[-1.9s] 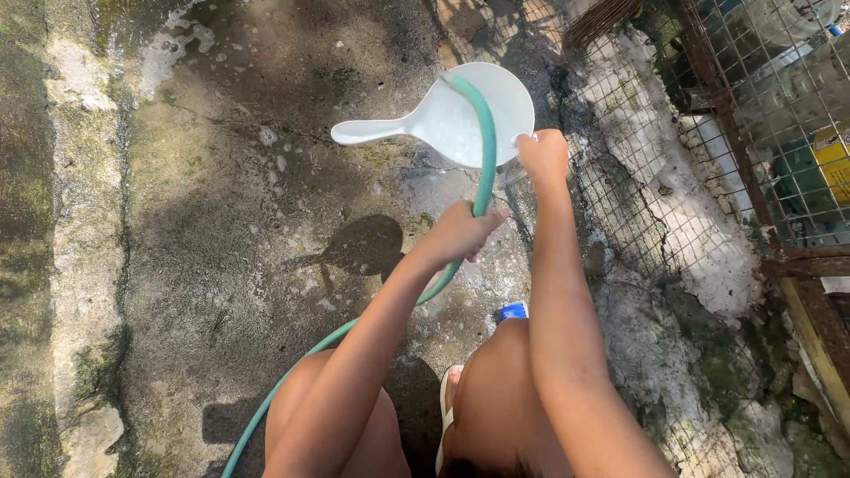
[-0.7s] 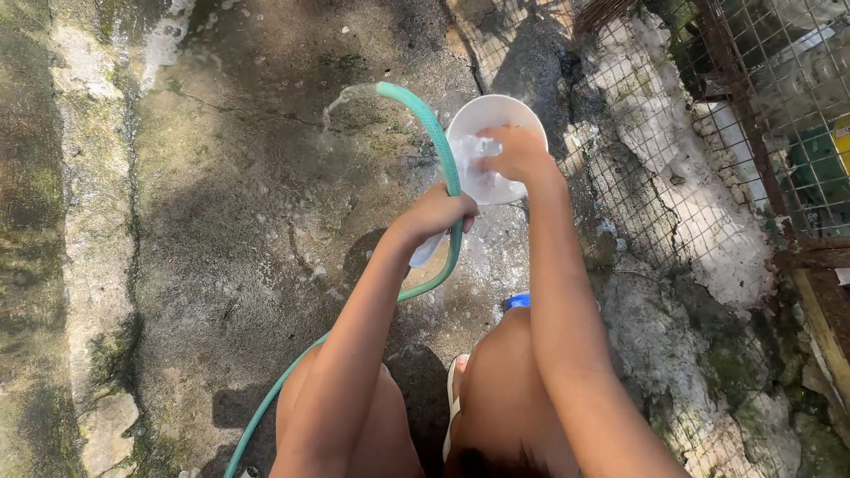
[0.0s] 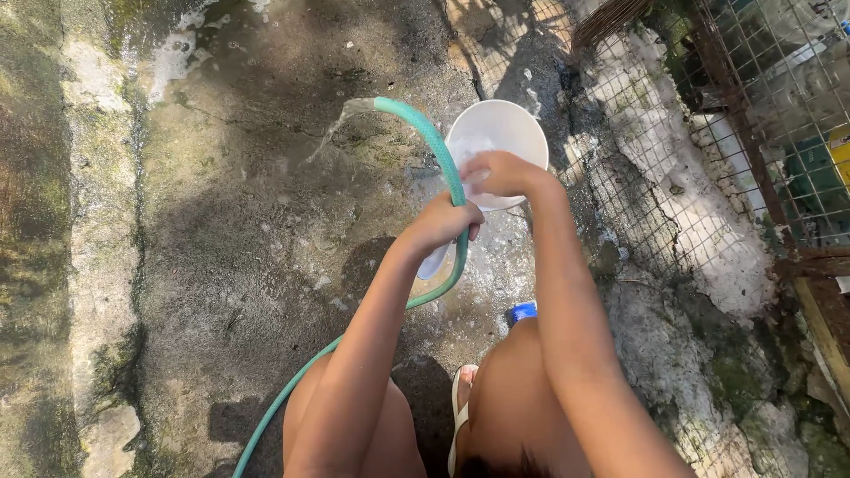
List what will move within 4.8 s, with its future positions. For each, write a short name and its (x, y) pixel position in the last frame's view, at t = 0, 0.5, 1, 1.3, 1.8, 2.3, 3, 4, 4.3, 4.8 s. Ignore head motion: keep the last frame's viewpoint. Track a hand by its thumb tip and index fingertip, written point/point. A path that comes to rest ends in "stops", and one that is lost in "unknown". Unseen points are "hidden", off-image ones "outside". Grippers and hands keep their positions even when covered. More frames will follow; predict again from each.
green garden hose: (456, 190) (453, 188) (454, 190) (455, 192) (455, 192) (454, 194) (453, 192) (428, 173) (446, 163) (500, 204)
white plastic water dipper: (491, 157) (486, 151) (490, 147) (491, 149) (489, 151) (485, 154) (485, 150) (548, 88) (554, 78) (463, 97)
small white cloth strip: (474, 179) (495, 144) (476, 159) (470, 171) (468, 170) (486, 133) (572, 115) hidden hidden (484, 174)
left hand: (477, 220)/(470, 233) (476, 214)/(469, 229) (476, 211)/(469, 221) (476, 215)/(470, 225) (477, 213)/(472, 223) (476, 215)/(472, 228) (474, 213)/(468, 229) (454, 160)/(439, 175) (427, 161)/(449, 187) (494, 178)/(494, 221)
right hand: (478, 190)/(472, 161) (516, 138)/(504, 141) (481, 179)/(468, 146) (478, 183)/(468, 158) (467, 182)/(457, 156) (471, 182)/(459, 155) (600, 81)/(598, 109) (586, 114)/(600, 105) (591, 105)/(603, 111) (494, 131)/(490, 136)

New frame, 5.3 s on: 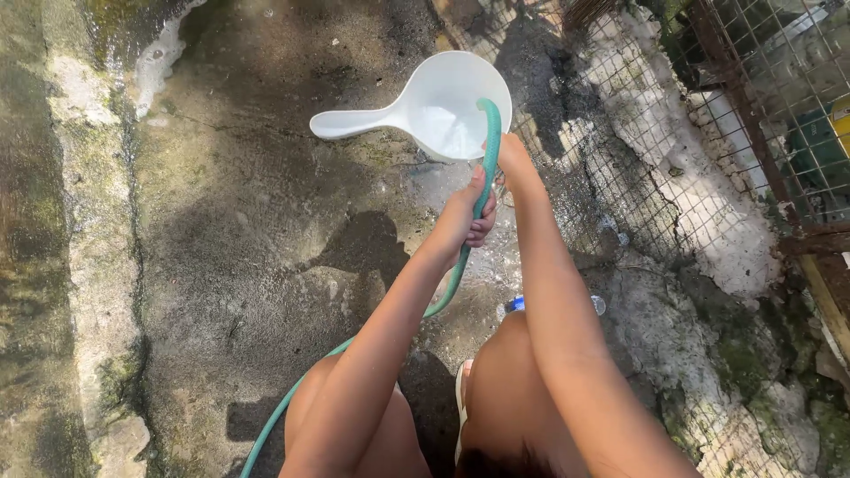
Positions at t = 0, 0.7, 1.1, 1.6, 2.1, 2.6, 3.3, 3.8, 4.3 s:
green garden hose: (483, 197) (472, 200) (471, 198) (474, 198) (477, 189) (448, 168) (462, 196) (462, 194) (470, 186)
white plastic water dipper: (446, 109) (447, 107) (451, 109) (455, 106) (464, 100) (491, 126) (486, 133) (484, 122) (480, 109)
small white cloth strip: (486, 168) (496, 172) (504, 174) (503, 174) (512, 175) (544, 171) (547, 79) (481, 112) (468, 129)
left hand: (478, 168)/(482, 210) (470, 167)/(475, 208) (470, 164)/(473, 206) (476, 165)/(477, 206) (477, 157)/(478, 199) (463, 177)/(445, 177) (477, 208)/(470, 229) (477, 208)/(469, 227) (490, 198)/(482, 217)
right hand: (485, 141)/(486, 150) (492, 139)/(490, 151) (500, 139)/(499, 147) (502, 142)/(501, 150) (509, 137)/(509, 147) (537, 147)/(536, 152) (532, 65)/(546, 77) (466, 160)/(461, 128) (466, 155)/(447, 122)

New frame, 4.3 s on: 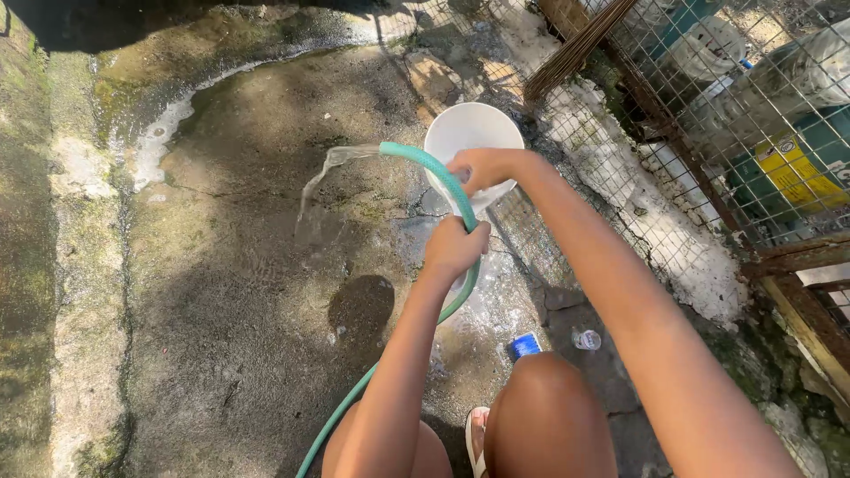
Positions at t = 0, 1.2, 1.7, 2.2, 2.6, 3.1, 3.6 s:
green garden hose: (469, 220) (464, 211) (457, 210) (452, 213) stops
white plastic water dipper: (471, 157) (457, 145) (451, 143) (451, 141) (455, 144) (454, 150) (448, 153)
small white cloth strip: (460, 175) (461, 157) (446, 148) (457, 156) (439, 152) (454, 162) (461, 154)
left hand: (487, 229)/(482, 247) (478, 218)/(476, 240) (474, 217)/(471, 238) (469, 216)/(467, 234) (473, 219)/(470, 238) (474, 217)/(473, 241) (467, 217)/(465, 236)
right hand: (460, 197)/(441, 171) (475, 176)/(462, 172) (474, 146)/(451, 152) (482, 144)/(470, 152) (448, 176)/(430, 162) (462, 192)/(435, 169) (464, 153)/(451, 143)

